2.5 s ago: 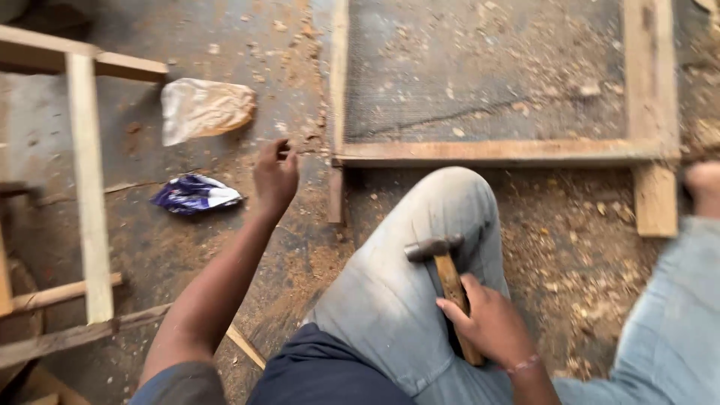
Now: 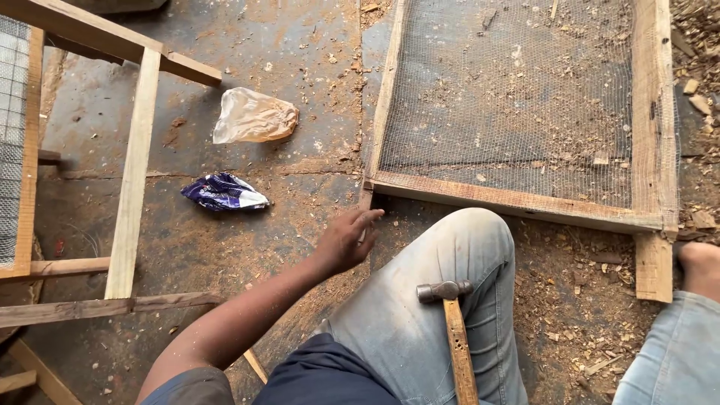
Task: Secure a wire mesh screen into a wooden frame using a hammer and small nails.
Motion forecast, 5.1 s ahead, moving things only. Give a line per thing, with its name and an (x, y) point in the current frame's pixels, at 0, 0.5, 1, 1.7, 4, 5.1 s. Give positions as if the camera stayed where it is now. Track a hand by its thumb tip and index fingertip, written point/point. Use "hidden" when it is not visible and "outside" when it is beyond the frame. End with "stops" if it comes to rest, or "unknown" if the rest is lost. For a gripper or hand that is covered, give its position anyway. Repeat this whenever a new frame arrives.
hammer with wooden handle: (454, 328) (454, 328) (454, 328) (444, 334) (454, 275) (401, 98)
small nail: (362, 235) (487, 294) hidden hidden hidden hidden
left hand: (376, 234)/(380, 212) (473, 299)/(486, 287) (422, 220)/(430, 212) (399, 87)/(396, 90) (393, 103)/(388, 101) (384, 106)/(381, 104)

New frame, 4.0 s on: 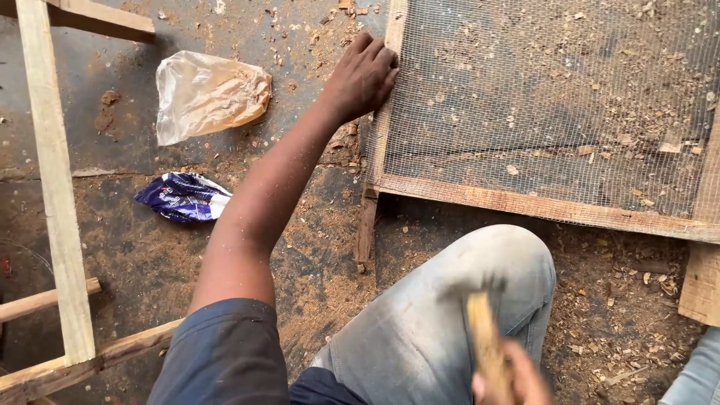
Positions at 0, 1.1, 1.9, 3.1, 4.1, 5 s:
hammer with wooden handle: (483, 326) (412, 87) (426, 89) (461, 77) (436, 85) (394, 92)
wooden frame with fine wire mesh: (554, 99) (554, 99) (515, 72) (496, 79) (498, 84) (495, 57)
left hand: (393, 70)/(386, 65) (380, 74)/(375, 69) (372, 125)/(350, 112) (365, 126)/(358, 115) (364, 130)/(359, 119) (367, 135)/(362, 121)
right hand: (475, 351)/(494, 320) (396, 136)/(429, 95) (402, 134)/(442, 96) (414, 126)/(457, 93) (404, 131)/(439, 93) (393, 134)/(416, 86)

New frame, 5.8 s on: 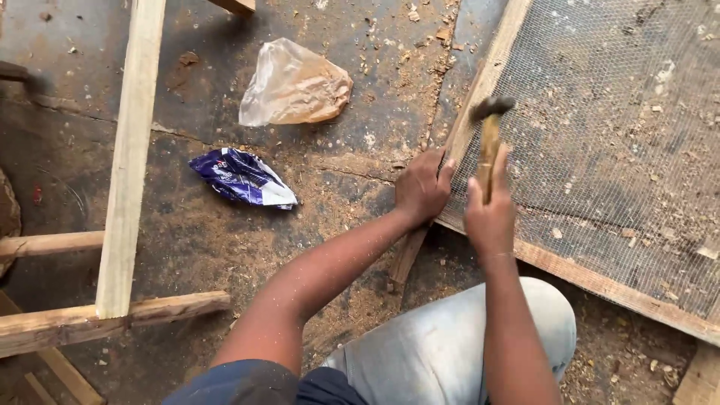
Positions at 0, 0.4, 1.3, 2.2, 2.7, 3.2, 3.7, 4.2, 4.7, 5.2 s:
hammer with wooden handle: (489, 149) (541, 151) (544, 198) (626, 396) (639, 393) (631, 399) stops
wooden frame with fine wire mesh: (599, 146) (598, 148) (656, 167) outside outside outside outside (714, 170) (719, 188) outside
left hand: (447, 161)/(442, 151) (447, 162)/(441, 154) (451, 165)/(451, 132) (594, 183)/(591, 122) (592, 187)/(595, 133) (677, 290)/(693, 229) outside outside outside outside
right hand: (485, 178)/(519, 140) (499, 185)/(533, 150) (524, 221)/(566, 181) outside/(616, 383) (591, 394)/(629, 376) (612, 396)/(641, 383) (698, 396)/outside outside outside outside

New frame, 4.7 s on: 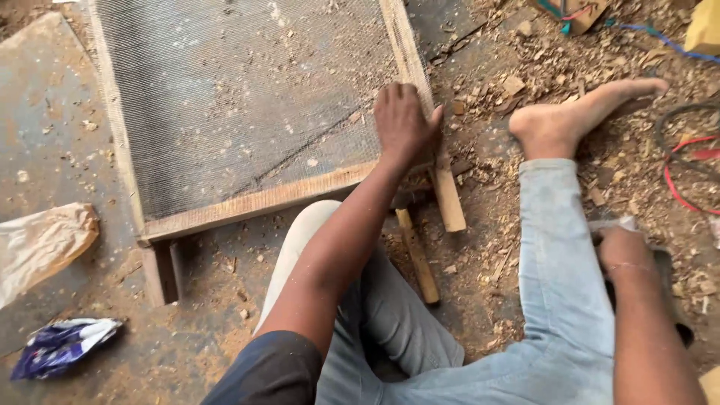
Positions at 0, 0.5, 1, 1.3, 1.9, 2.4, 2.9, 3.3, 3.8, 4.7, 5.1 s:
hammer with wooden handle: (414, 247) (414, 247) (414, 247) (414, 247) (408, 234) (407, 232) (405, 233) (405, 236) (403, 235) (411, 241) (456, 219)
wooden frame with fine wire mesh: (259, 96) (269, 105) (269, 105) (269, 105) (269, 105) (269, 105) (269, 105) (269, 105) (269, 105) (263, 119) (250, 123)
left hand: (443, 109)/(413, 101) (470, 138)/(462, 126) (518, 194)/(524, 186) (417, 100)/(425, 94) (418, 108)/(413, 108) (416, 105)/(414, 108) (410, 111)/(413, 119) (409, 110)/(414, 113) (409, 106)/(415, 115) (413, 116)/(416, 113) (423, 112)/(423, 109)
right hand: (603, 235)/(603, 235) (601, 244)/(603, 239) (529, 202)/(531, 194) (445, 248)/(441, 239) (410, 267)/(411, 253) (408, 267)/(410, 251) (407, 269)/(410, 254) (406, 271)/(410, 256) (404, 272)/(409, 256) (421, 279)/(429, 259) (469, 265)/(463, 256)

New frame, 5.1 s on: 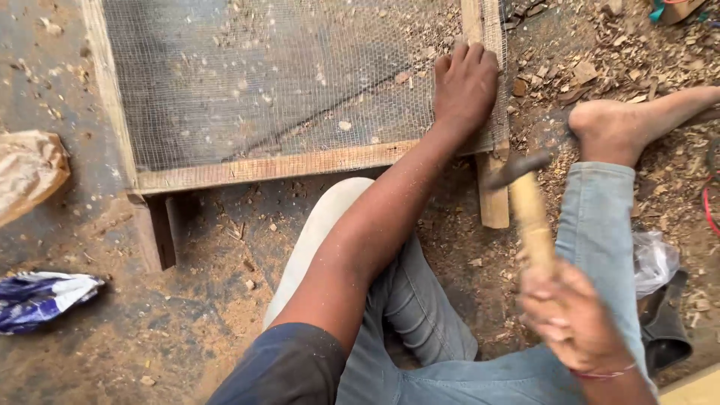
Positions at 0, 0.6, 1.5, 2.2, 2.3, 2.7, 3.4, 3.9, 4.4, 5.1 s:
hammer with wooden handle: (534, 227) (547, 74) (550, 91) (594, 28) (626, 10) (613, 33) (536, 53) (507, 74) (524, 63) (566, 22)
wooden frame with fine wire mesh: (298, 77) (290, 70) (296, 70) (287, 67) (288, 68) (289, 71) (285, 68) (290, 65) (296, 65) (300, 61)
left hand: (486, 72)/(485, 69) (501, 72)/(488, 70) (498, 86)/(485, 83) (503, 119)/(452, 55) (501, 125)/(451, 51) (504, 122)/(451, 48) (513, 121)/(446, 49) stops
right hand: (536, 277)/(523, 262) (550, 124)/(568, 63) (556, 129)/(576, 72) (566, 100)/(608, 24) (575, 89)/(630, 9) (578, 100)/(620, 25) (549, 101)/(565, 39) (538, 102)/(532, 44) (545, 103)/(528, 55) (574, 91)/(576, 55)

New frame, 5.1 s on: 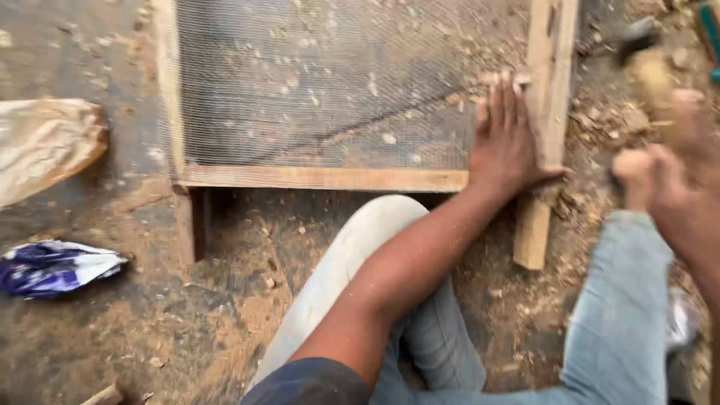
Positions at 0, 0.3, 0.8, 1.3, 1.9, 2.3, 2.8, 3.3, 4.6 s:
hammer with wooden handle: (655, 88) (605, 144) (621, 145) (607, 153) (589, 168) (607, 183) (593, 210) stops
wooden frame with fine wire mesh: (366, 81) (375, 87) (379, 85) (392, 80) (398, 72) (398, 72) (398, 72) (398, 72) hidden
left hand: (570, 173)/(513, 83) (571, 173)/(515, 84) (569, 176)/(516, 83) (567, 182)/(524, 82) (401, 99)/(345, 33) (367, 132)/(321, 62) (348, 118)/(291, 54) (345, 106)/(287, 41) (273, 223)/(249, 177)
right hand: (645, 159)/(654, 122) (617, 168)/(630, 134) (604, 184)/(632, 139) (592, 189)/(630, 151) (572, 193)/(587, 174) (569, 184)/(599, 161) (462, 109)/(494, 64) (463, 116)/(488, 73) unknown

